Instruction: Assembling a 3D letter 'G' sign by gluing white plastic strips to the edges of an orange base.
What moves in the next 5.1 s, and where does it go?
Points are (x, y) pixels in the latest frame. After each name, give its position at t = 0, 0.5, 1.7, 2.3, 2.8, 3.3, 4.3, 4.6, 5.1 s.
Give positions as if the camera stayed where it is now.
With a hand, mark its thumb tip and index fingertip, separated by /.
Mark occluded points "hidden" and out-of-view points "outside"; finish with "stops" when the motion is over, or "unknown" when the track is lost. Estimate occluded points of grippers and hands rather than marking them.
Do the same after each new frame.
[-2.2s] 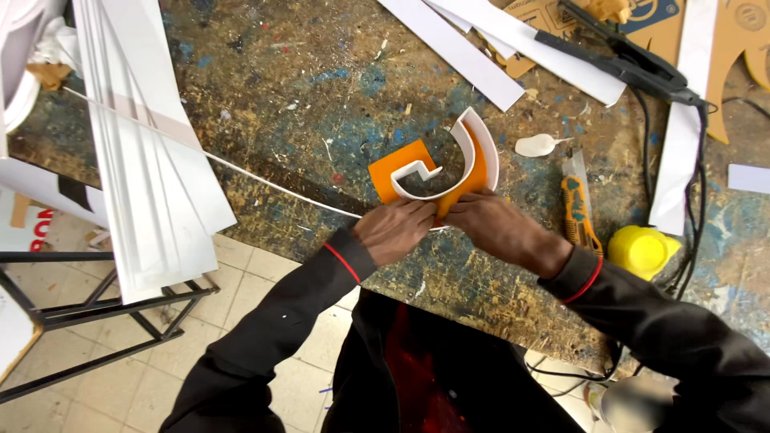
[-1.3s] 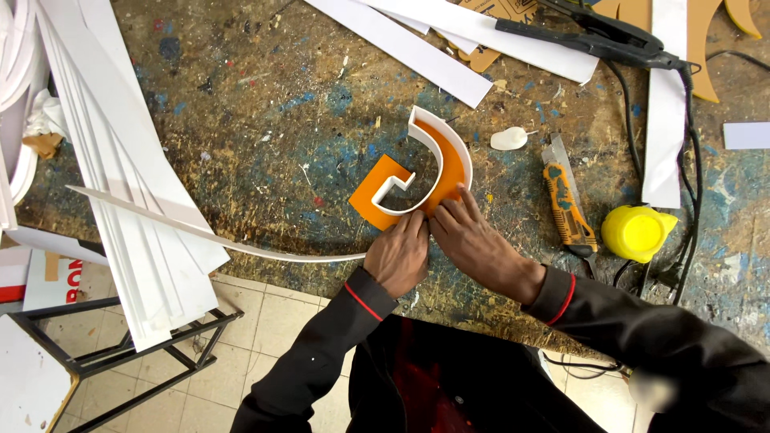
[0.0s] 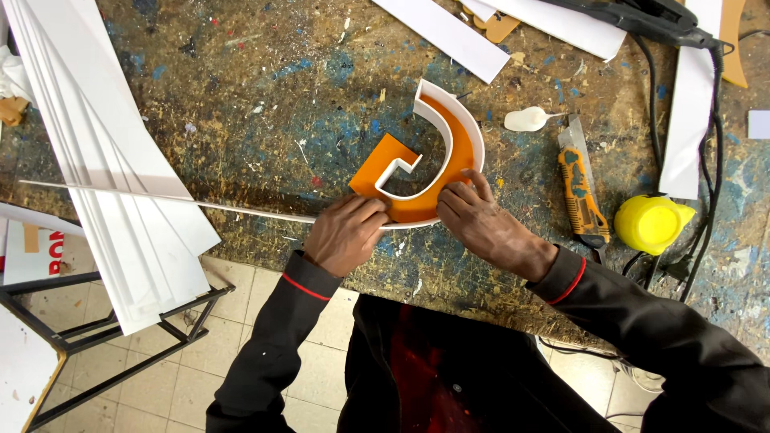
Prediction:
small white glue bottle: (527, 119) (527, 119) (527, 119) (556, 133) (547, 131) (545, 176) (468, 182) (472, 166) (463, 162)
left hand: (386, 225)/(385, 220) (390, 228)/(395, 225) (419, 234)/(409, 233) (417, 226)/(411, 226) (416, 231)/(408, 229) (414, 225)/(408, 231) (416, 223)/(407, 226) (414, 222)/(406, 226) (410, 220)/(406, 227)
right hand: (455, 211)/(444, 210) (455, 212)/(447, 208) (459, 210)/(444, 211) (555, 135)/(568, 115) (526, 132)/(546, 119) (538, 188)/(536, 123) (439, 184)/(439, 170) (438, 173)/(437, 153) (432, 168)/(432, 153)

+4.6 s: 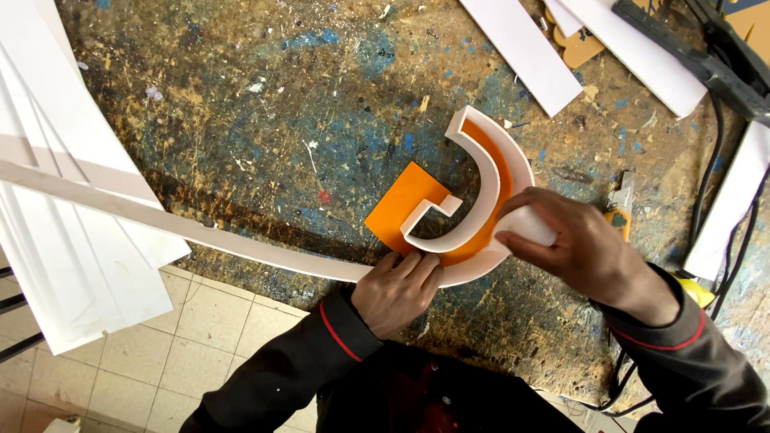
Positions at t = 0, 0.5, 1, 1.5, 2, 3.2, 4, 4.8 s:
orange letter G with white strip edging: (457, 202) (457, 201) (460, 202) (462, 202) (467, 210) (475, 208) (455, 210) (455, 215)
small white glue bottle: (525, 226) (517, 220) (633, 185) (581, 153) stops
left hand: (441, 269)/(430, 271) (437, 266)/(429, 273) (442, 272)/(432, 271) (442, 271)/(433, 272) (449, 275)/(438, 265) (384, 262)/(384, 242) (390, 273)/(389, 258) (410, 283)/(403, 270)
right hand: (498, 243)/(496, 212) (492, 235)/(492, 212) (657, 191)/(662, 165) (585, 198)/(650, 125) (498, 285)/(496, 279) (510, 283)/(493, 284) (512, 276)/(498, 275) (516, 269)/(495, 271)

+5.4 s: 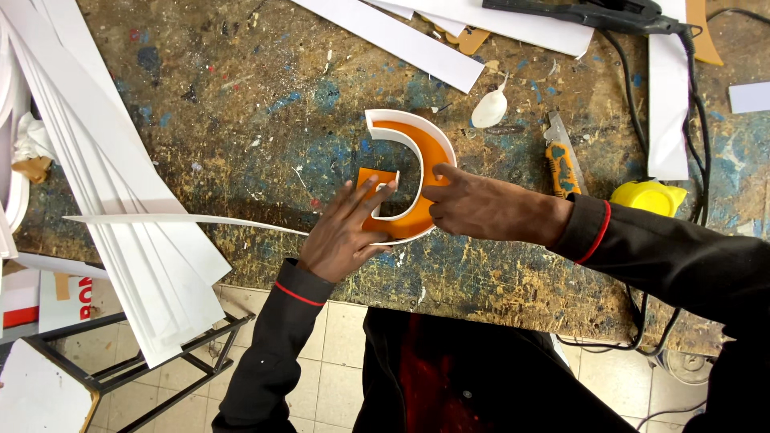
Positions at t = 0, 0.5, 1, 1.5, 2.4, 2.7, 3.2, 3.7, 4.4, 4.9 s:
small white glue bottle: (490, 108) (490, 108) (490, 108) (490, 108) (490, 108) (494, 112) (444, 161) (435, 180) (438, 176) (502, 129)
left hand: (395, 248)/(385, 239) (397, 249)/(401, 228) (393, 247)/(400, 219) (391, 245)/(389, 213) (400, 250)/(384, 212) (409, 262)/(385, 209) (384, 233)/(383, 211) (380, 231)/(382, 210) (381, 232)/(381, 209) (386, 235)/(382, 212)
right hand: (466, 205)/(454, 215) (463, 207)/(453, 214) (465, 202)/(455, 215) (466, 203)/(453, 213) (487, 142)/(506, 103) (484, 123)/(489, 101) (430, 177)/(428, 173) (414, 191)/(418, 182) (414, 189)/(411, 175) (485, 140)/(510, 113)

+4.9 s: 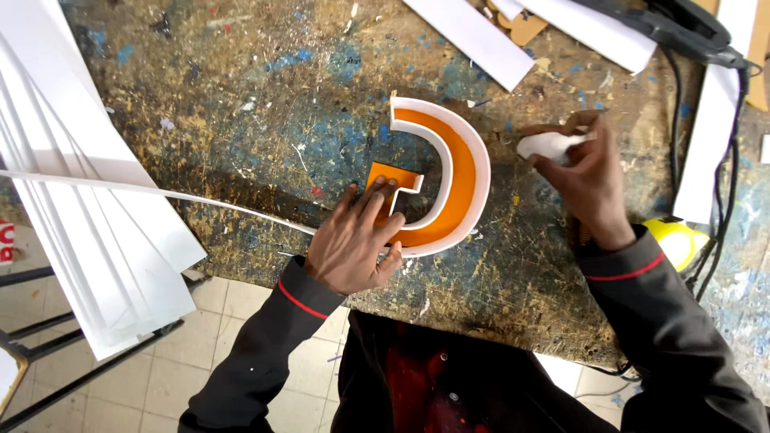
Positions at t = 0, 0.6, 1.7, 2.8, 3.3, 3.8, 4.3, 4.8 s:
orange letter G with white strip edging: (431, 178) (432, 180) (430, 176) (426, 178) (425, 177) (427, 178) (423, 181) (405, 188)
left hand: (398, 245)/(395, 217) (403, 256)/(401, 216) (409, 255)/(391, 220) (398, 251)/(396, 243) (399, 252)/(394, 243) (397, 250)/(399, 242) (399, 252)/(398, 246) (411, 262)/(405, 254)
right hand: (529, 157)/(568, 133) (449, 247)/(448, 239) (444, 245)/(445, 238) (450, 236)/(450, 233) (447, 239)/(449, 235) (445, 242)/(446, 232) (443, 245)/(445, 235) (476, 225)/(442, 218)

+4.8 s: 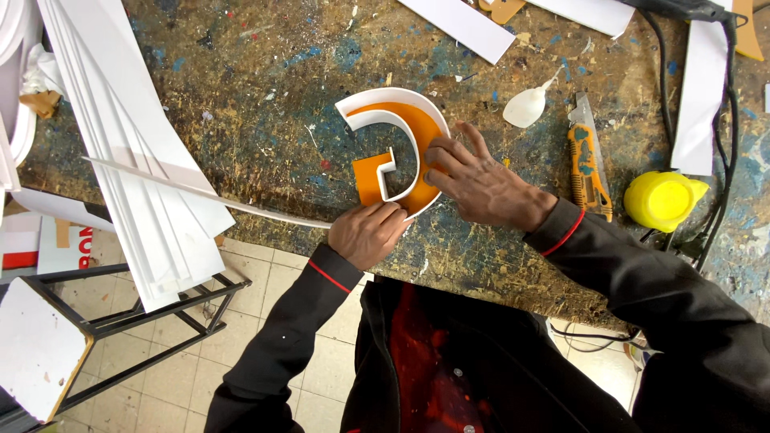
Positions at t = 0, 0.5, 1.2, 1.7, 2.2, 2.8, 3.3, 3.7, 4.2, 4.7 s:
small white glue bottle: (526, 106) (526, 106) (526, 106) (526, 106) (526, 106) (526, 106) (526, 106) (523, 106) (496, 166) (450, 181)
left hand: (409, 224)/(403, 218) (409, 222)/(404, 215) (372, 223)/(368, 218) (378, 219)/(371, 218) (385, 218)/(376, 216) (384, 220)/(373, 217) (383, 220)/(374, 216) (382, 223)/(378, 217) (383, 222)/(382, 206) (378, 211)/(381, 206)
right hand: (462, 181)/(430, 176) (460, 199)/(436, 198) (452, 192)/(434, 192) (429, 204)/(433, 187) (429, 200)/(433, 190) (428, 198)/(432, 188) (457, 187)/(443, 180) (502, 106)/(524, 103) (470, 163)/(474, 155) (421, 175)/(428, 164)

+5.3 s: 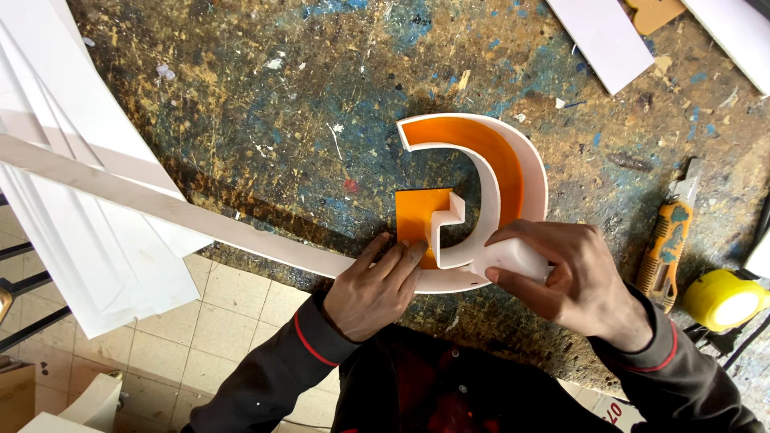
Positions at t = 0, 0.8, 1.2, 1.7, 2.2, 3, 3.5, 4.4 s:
orange letter G with white strip edging: (469, 201) (469, 202) (466, 201) (467, 203) (471, 203) (466, 184) (480, 182) (481, 182)
small white glue bottle: (513, 261) (501, 269) (601, 251) (614, 193) stops
left hand: (416, 271)/(420, 256) (416, 269)/(414, 261) (412, 274)/(417, 258) (417, 279)/(414, 271) (416, 273)/(414, 259) (437, 257)/(432, 252) (451, 259)/(443, 247) (438, 268)/(431, 266)
right hand: (488, 271)/(488, 257) (488, 290)/(480, 268) (599, 267)/(595, 239) (651, 261)/(708, 248) (483, 282)/(481, 273) (536, 247)/(512, 242) (506, 268)/(497, 261) (501, 261)/(501, 257)

